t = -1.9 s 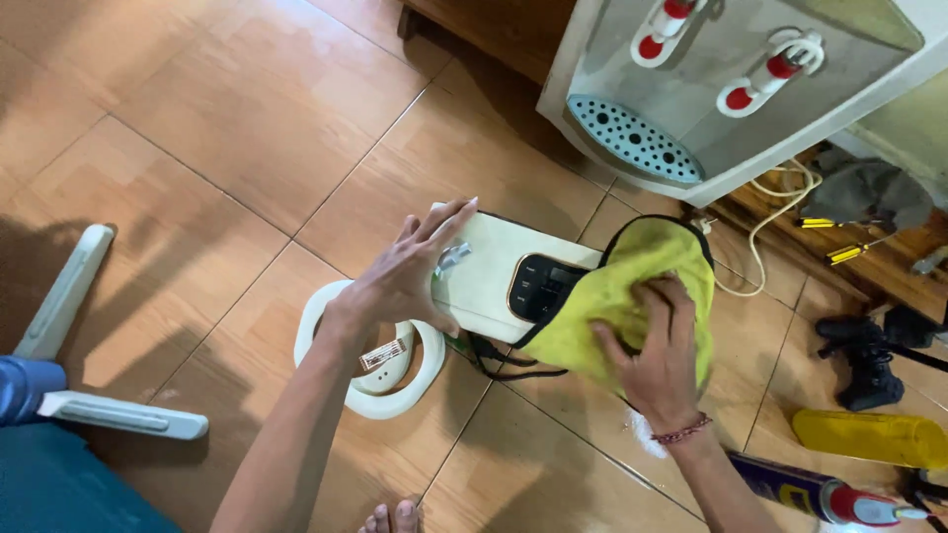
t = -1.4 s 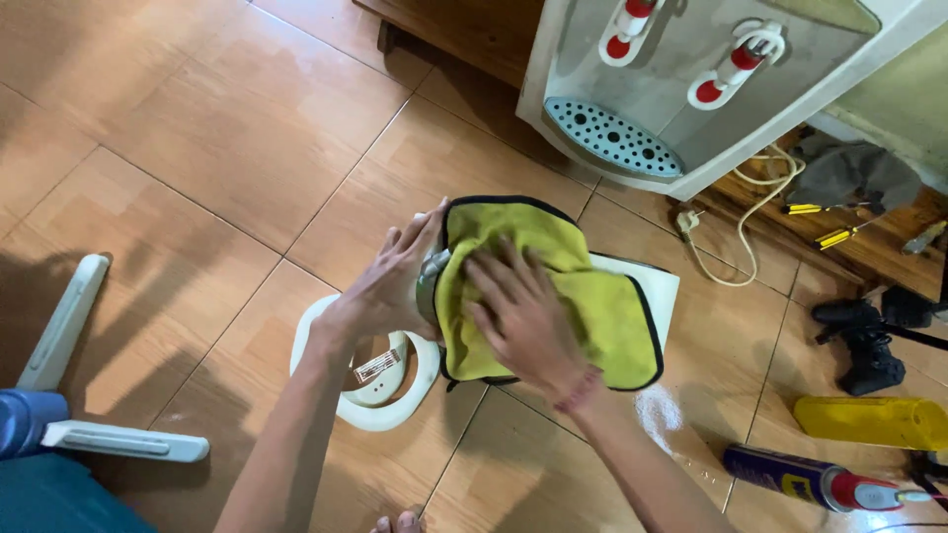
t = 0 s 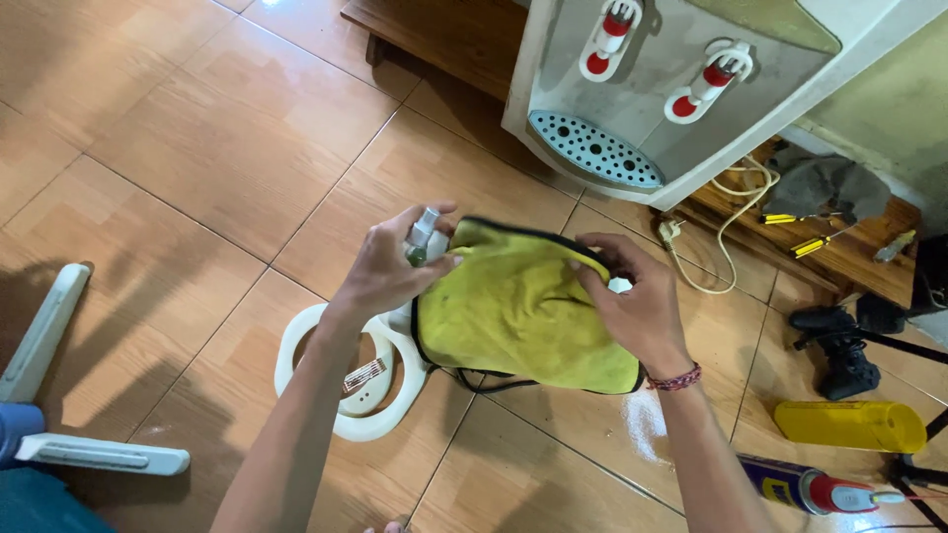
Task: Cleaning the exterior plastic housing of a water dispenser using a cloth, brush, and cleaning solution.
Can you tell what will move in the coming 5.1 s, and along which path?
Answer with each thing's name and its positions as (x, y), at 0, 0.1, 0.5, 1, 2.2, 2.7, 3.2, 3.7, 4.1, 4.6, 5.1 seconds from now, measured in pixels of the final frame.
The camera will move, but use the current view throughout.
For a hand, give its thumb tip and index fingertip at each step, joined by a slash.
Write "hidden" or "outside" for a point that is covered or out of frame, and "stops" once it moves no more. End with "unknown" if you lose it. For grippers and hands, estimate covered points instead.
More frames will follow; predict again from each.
yellow and gray microfiber cloth: (526, 306) (527, 314) (505, 296) (524, 279) (515, 294) (611, 256) (511, 304) (514, 291) (516, 294) (515, 277) (521, 279)
small spray bottle with silver top: (421, 237) (415, 237) (349, 221) (362, 210) (390, 249) (510, 278) (503, 333) (505, 340) (471, 304) (459, 264) (466, 275)
left hand: (457, 266)/(457, 211) (451, 269)/(455, 203) (402, 230)/(403, 201) (412, 220)/(407, 219) (414, 270)/(398, 262) (538, 307)/(549, 258) (505, 356)/(493, 340) (496, 360)/(510, 310) (484, 329)/(481, 311) (485, 287)/(455, 260) (483, 302)/(461, 279)
right hand: (581, 268)/(577, 238) (580, 272)/(578, 247) (641, 314)/(636, 278) (684, 281)/(687, 262) (603, 291)/(621, 269) (619, 297)/(686, 207) (565, 370)/(560, 375) (566, 327)/(586, 280) (557, 327)/(553, 302) (557, 261)/(580, 254) (531, 330)/(534, 316)

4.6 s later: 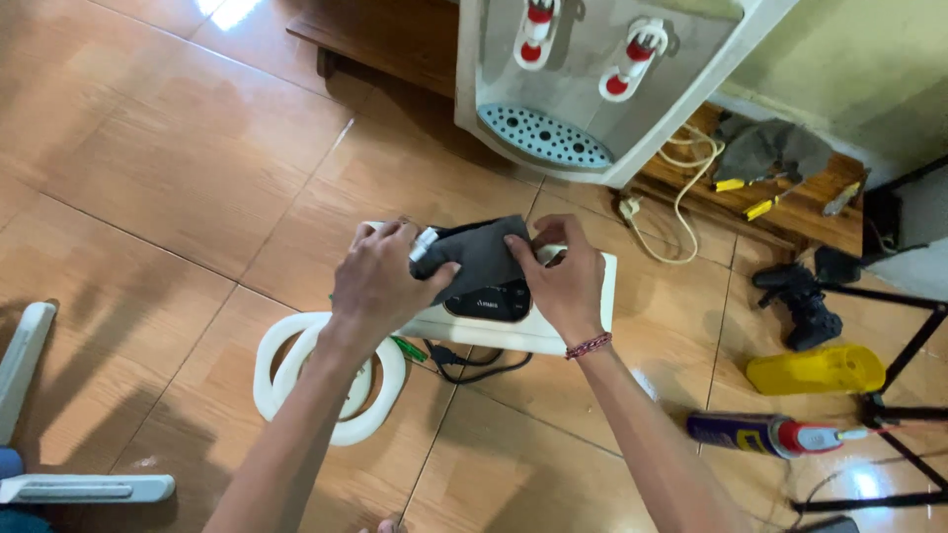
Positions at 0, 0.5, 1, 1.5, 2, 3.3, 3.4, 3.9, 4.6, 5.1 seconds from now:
yellow and gray microfiber cloth: (477, 255) (483, 256) (577, 281) (549, 285) (606, 248) (655, 279) (618, 271) (595, 255) (517, 241) (528, 222)
white plastic appliance with black control panel: (483, 293) (483, 293) (483, 293) (495, 285) (500, 294) (526, 288) (522, 290) (504, 300) (492, 295) (485, 294)
small spray bottle with silver top: (421, 247) (429, 257) (502, 294) (487, 267) (488, 278) (544, 266) (537, 264) (416, 288) (395, 315) (393, 322)
left hand: (448, 267)/(418, 245) (448, 282)/(426, 262) (541, 309)/(527, 297) (509, 276)/(494, 245) (501, 292)/(488, 250) (566, 252)/(545, 305) (557, 245)/(536, 298) (460, 327)/(423, 253) (445, 357)/(415, 271) (452, 364)/(413, 271)
right hand: (515, 235)/(537, 227) (495, 303)/(499, 291) (576, 287)/(585, 267) (546, 325)/(557, 271) (601, 285)/(611, 237) (652, 285)/(655, 272) (613, 302)/(628, 266) (593, 286)/(604, 242) (537, 263)/(517, 237) (548, 243)/(523, 218)

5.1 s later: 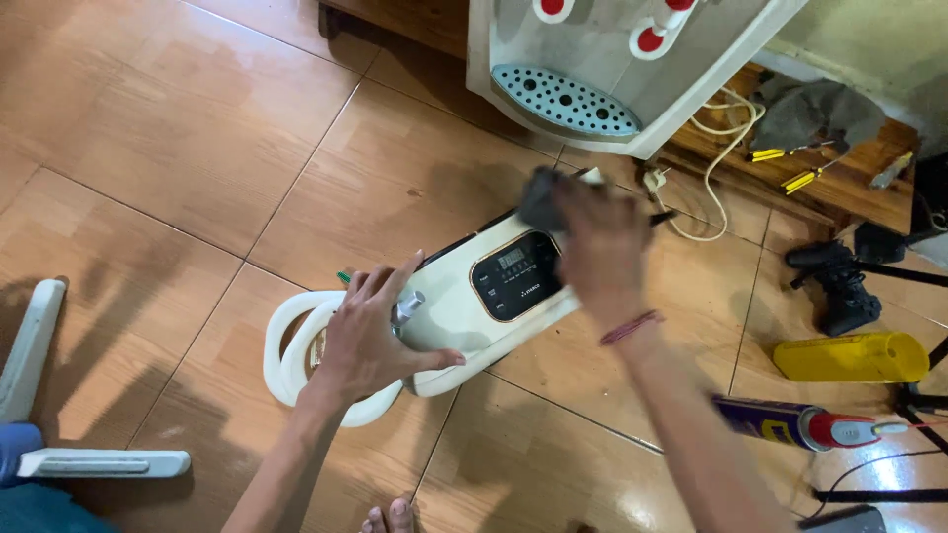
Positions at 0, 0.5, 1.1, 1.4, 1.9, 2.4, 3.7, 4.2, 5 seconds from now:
yellow and gray microfiber cloth: (548, 201) (579, 184) (574, 189) (544, 204) (557, 214) (598, 253) (476, 347) (459, 342) (500, 289)
small spray bottle with silver top: (403, 309) (402, 294) (440, 257) (424, 250) (389, 278) (459, 352) (416, 387) (398, 389) (418, 392)
left hand: (465, 355)/(424, 254) (450, 305)/(411, 244) (455, 237)/(435, 298) (446, 226)/(422, 295) (426, 265)/(403, 275) (489, 339)/(456, 360) (439, 374)/(415, 406) (411, 370)/(396, 415) (426, 389)/(445, 434)
right hand: (570, 225)/(543, 197) (607, 212)/(583, 172) (599, 223)/(580, 172) (567, 235)/(539, 194) (579, 254)/(552, 205) (615, 284)/(589, 242) (474, 380)/(446, 359) (462, 365)/(424, 347) (512, 319)/(479, 277)

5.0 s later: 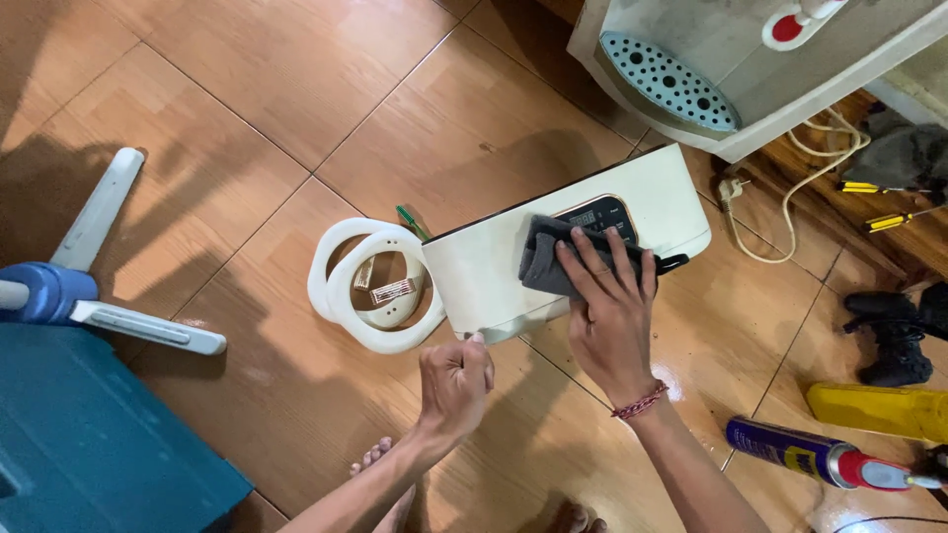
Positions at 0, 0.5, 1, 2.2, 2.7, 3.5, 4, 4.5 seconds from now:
yellow and gray microfiber cloth: (575, 262) (571, 267) (570, 267) (595, 302) (622, 282) (665, 230) (620, 286) (564, 267)
white plastic appliance with black control panel: (563, 244) (564, 246) (562, 247) (580, 245) (582, 243) (581, 244) (582, 230) (584, 225)
small spray bottle with silver top: (471, 343) (480, 367) (473, 350) (444, 317) (465, 323) (465, 323) (463, 308) (472, 308)
left hand: (480, 342)/(489, 389) (473, 320)/(490, 370) (463, 300)/(487, 358) (500, 335)/(437, 223) (490, 341)/(453, 233) (491, 344)/(455, 233) (498, 330)/(453, 219) (500, 332)/(456, 216)
right hand: (578, 295)/(558, 245) (570, 294)/(552, 251) (569, 296)/(550, 253) (598, 326)/(570, 290) (640, 305)/(610, 275) (661, 270)/(654, 225) (627, 303)/(606, 277) (598, 281)/(559, 249)

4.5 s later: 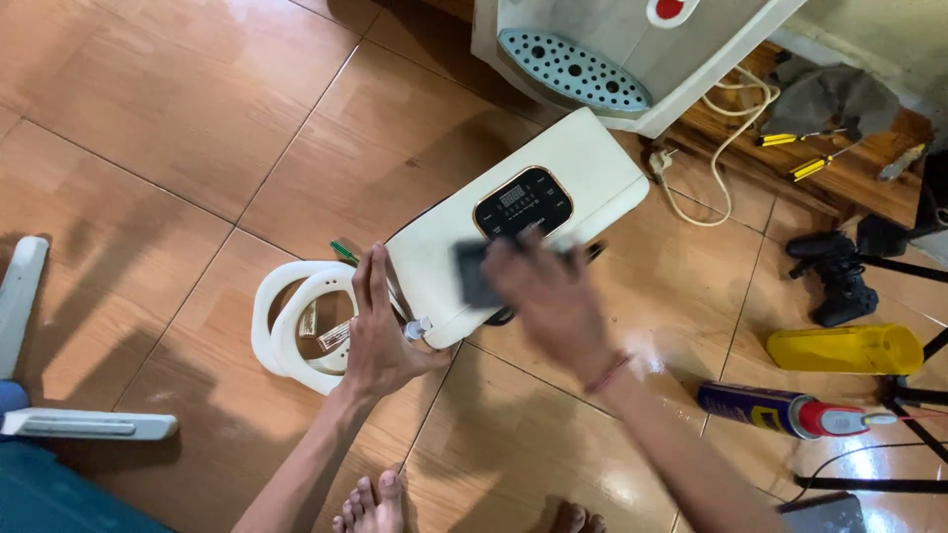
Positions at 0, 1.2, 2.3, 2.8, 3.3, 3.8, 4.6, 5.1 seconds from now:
yellow and gray microfiber cloth: (496, 272) (526, 240) (580, 254) (610, 225) (637, 186) (624, 174) (665, 185) (585, 164)
white plastic appliance with black control panel: (511, 227) (503, 231) (488, 249) (509, 216) (540, 172) (599, 170) (582, 156) (585, 150)
small spray bottle with silver top: (415, 330) (405, 306) (509, 276) (566, 225) (441, 173) (532, 211) (518, 210) (528, 221)
left hand: (448, 347)/(380, 240) (452, 339)/(392, 207) (509, 347)/(552, 41) (544, 305)/(637, 46) (490, 276)/(448, 33) (579, 285)/(536, 61) (574, 273)/(482, 73) (581, 272)/(494, 74)
right hand: (533, 280)/(487, 256) (538, 272)/(503, 234) (595, 316)/(584, 250) (621, 274)/(621, 210) (654, 227)/(654, 162) (606, 228)/(579, 150) (686, 230)/(658, 172) (608, 205)/(551, 144)

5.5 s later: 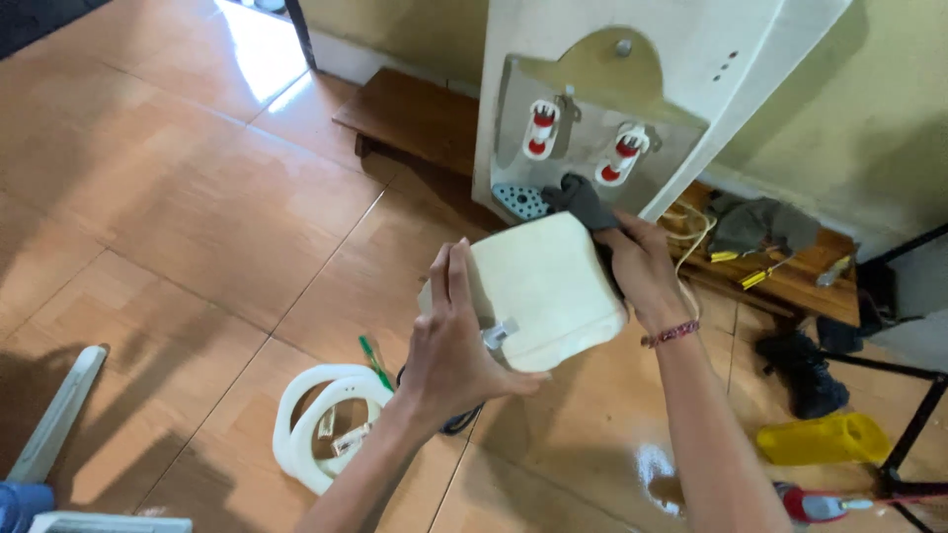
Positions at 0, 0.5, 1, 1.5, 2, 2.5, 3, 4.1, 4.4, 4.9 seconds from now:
yellow and gray microfiber cloth: (584, 204) (499, 238) (560, 255) (539, 298) (590, 286) (532, 302) (545, 179) (560, 349) (575, 343) (573, 337)
white plastic appliance with black control panel: (529, 292) (508, 290) (509, 274) (519, 263) (525, 259) (532, 252) (516, 251) (438, 310) (448, 319) (445, 321)
small spray bottle with silver top: (496, 333) (479, 326) (479, 315) (460, 311) (480, 307) (481, 302) (481, 297) (478, 320) (504, 330) (453, 330)
left hand: (541, 375)/(462, 241) (527, 364)/(447, 235) (530, 362)/(450, 216) (495, 342)/(441, 224) (512, 339)/(459, 216) (506, 328)/(454, 213) (514, 324)/(449, 212) (477, 369)/(493, 229) (495, 376)/(522, 254) (462, 383)/(463, 259)
right hand: (603, 232)/(589, 211) (533, 265)/(487, 221) (580, 286)/(554, 240) (532, 345)/(504, 314) (617, 311)/(589, 276) (528, 332)/(490, 311) (576, 206)/(544, 167) (576, 327)/(560, 316) (585, 326)/(574, 320) (579, 349)/(583, 320)

